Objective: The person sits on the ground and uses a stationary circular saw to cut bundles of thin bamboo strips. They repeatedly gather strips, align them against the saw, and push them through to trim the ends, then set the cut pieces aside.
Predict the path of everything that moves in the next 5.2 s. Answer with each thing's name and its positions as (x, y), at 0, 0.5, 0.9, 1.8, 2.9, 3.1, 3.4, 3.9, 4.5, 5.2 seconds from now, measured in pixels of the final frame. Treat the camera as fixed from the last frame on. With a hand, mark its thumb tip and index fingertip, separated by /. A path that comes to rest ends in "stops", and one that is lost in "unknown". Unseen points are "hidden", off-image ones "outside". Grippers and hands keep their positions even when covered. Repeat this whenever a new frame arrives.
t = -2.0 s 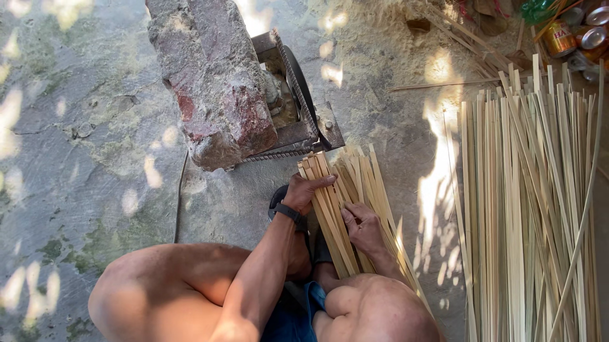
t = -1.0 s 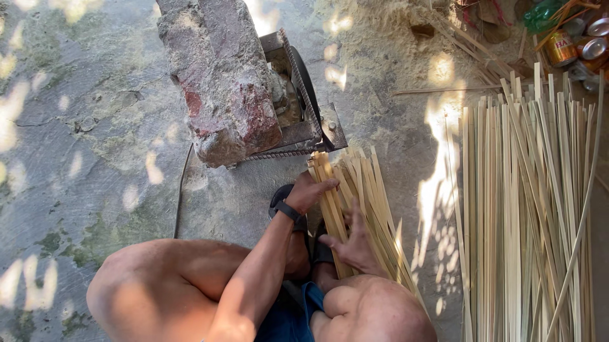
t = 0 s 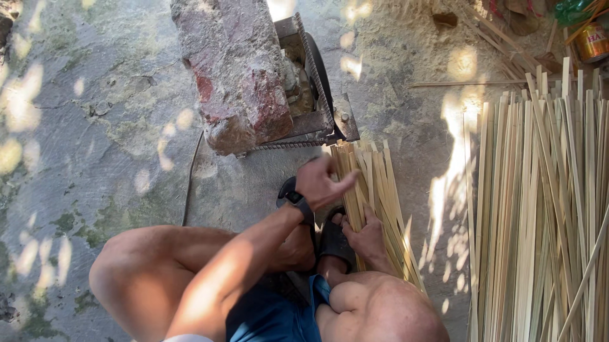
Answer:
handful of thin bamboo strips: (356, 204) (334, 206) (339, 201) (335, 201) (334, 206) (333, 204) (337, 203) (334, 203) (339, 205) (335, 208)
left hand: (354, 182)/(335, 176) (339, 171)/(341, 168) (330, 174)/(341, 158) (341, 169)/(339, 162) (336, 166)/(336, 164) (336, 162)/(335, 161) (335, 174)/(339, 159) (342, 172)/(337, 158) (339, 177)/(340, 165) (339, 168)/(337, 165)
right hand: (343, 221)/(353, 206) (349, 209)/(353, 200) (356, 187)/(361, 174) (346, 206)/(352, 196) (345, 163)/(343, 170) (354, 197)/(357, 185) (351, 177)/(350, 168) (351, 203)/(357, 189) (354, 177)/(353, 170) (346, 201)/(351, 187)

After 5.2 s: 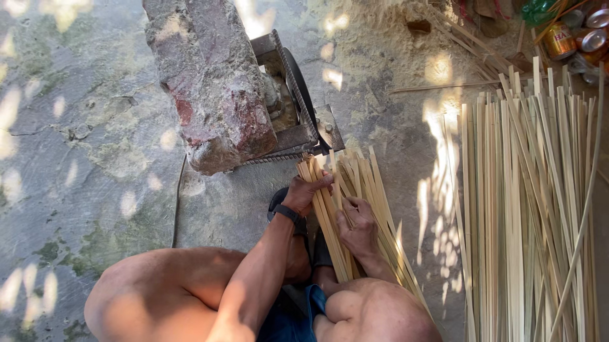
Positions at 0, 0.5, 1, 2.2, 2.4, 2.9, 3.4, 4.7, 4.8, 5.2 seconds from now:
right hand: (339, 211)/(343, 197) (334, 175)/(333, 166) (341, 210)/(343, 197) (344, 194)/(344, 182) (335, 175)/(336, 163) (342, 207)/(344, 193) (341, 186)/(342, 173) (348, 201)/(349, 191) (347, 195)/(348, 184) (338, 176)/(338, 177)

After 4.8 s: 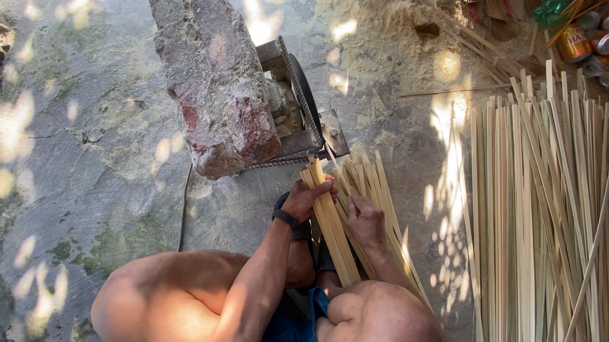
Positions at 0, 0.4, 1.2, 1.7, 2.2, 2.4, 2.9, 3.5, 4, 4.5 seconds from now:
right hand: (349, 200)/(350, 189) (340, 180)/(340, 181) (344, 191)/(345, 184) (347, 199)/(348, 188) (351, 214)/(354, 204) (342, 211)/(343, 203) (344, 189)/(344, 179) (376, 218)/(375, 211) (350, 209)/(350, 199) (337, 182)/(339, 174)

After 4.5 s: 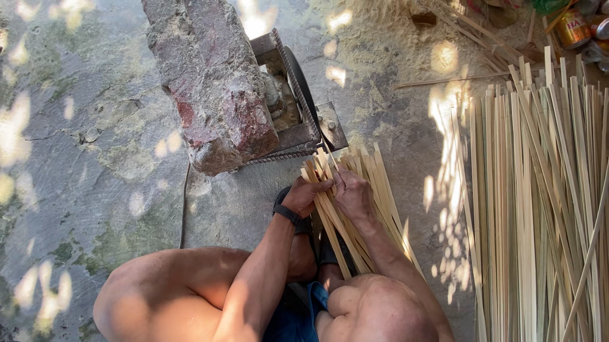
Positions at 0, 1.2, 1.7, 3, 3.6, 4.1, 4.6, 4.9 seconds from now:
right hand: (339, 178)/(341, 170) (345, 184)/(344, 175) (349, 213)/(351, 203) (353, 199)/(354, 189) (338, 176)/(339, 168) (348, 200)/(349, 185) (354, 199)/(352, 187) (346, 207)/(345, 194)

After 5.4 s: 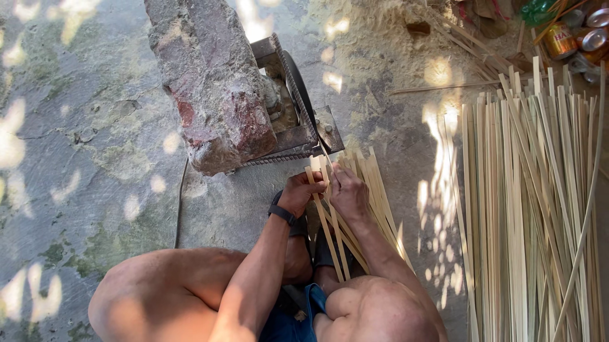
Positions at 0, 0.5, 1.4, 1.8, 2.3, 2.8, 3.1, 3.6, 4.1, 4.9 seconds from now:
large bundle of bamboo strips: (377, 213) (377, 213) (377, 213) (377, 213) outside outside outside outside outside outside
left hand: (324, 185)/(323, 179) (327, 188)/(330, 179) (325, 176)/(326, 181) (327, 182)/(323, 182) (426, 332)/(458, 290) (391, 335)/(409, 309) (389, 332)/(408, 310) (405, 335)/(428, 325) outside (548, 286)/(536, 196)
right hand: (336, 178)/(337, 165) (341, 182)/(340, 173) (339, 184)/(340, 173) (345, 196)/(348, 185) outside outside outside outside outside (598, 253)/outside

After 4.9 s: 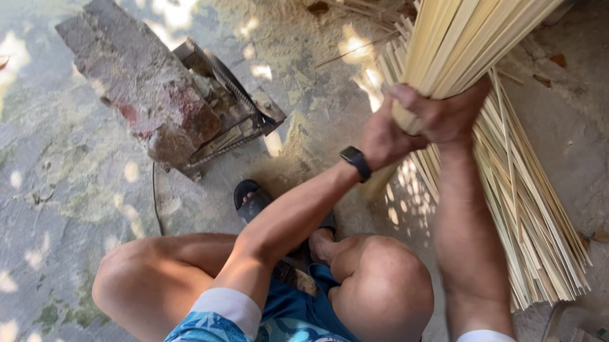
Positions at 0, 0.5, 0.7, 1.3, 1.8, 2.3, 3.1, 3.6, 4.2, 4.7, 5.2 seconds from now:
large bundle of bamboo strips: (433, 85) (356, 177) (360, 185) (339, 184) (333, 179) (334, 176) (333, 174) (306, 184) (297, 184) (294, 178) (295, 178)
single bamboo strip: hidden hidden hidden hidden hidden hidden hidden hidden (313, 178) (301, 155) (291, 148)
left hand: (433, 145)/(401, 89) (368, 190)/(373, 183) (359, 216)/(377, 207) (311, 165)/(320, 155) (306, 158)/(310, 151) (297, 149)/(298, 142) (275, 130)/(304, 126) (296, 168)/(306, 163) (288, 168)/(295, 166) (277, 163)/(282, 162) (274, 171)/(281, 163)
right hand: (405, 87)/(424, 62) (368, 242)/(374, 223) (367, 227)/(373, 210) (361, 224)/(357, 199) (368, 219)/(343, 214) (373, 211)/(351, 207) (382, 209)/(361, 205) (323, 207)/(323, 188) (319, 182)/(320, 177) (301, 157)/(297, 146) (284, 145)/(282, 134)

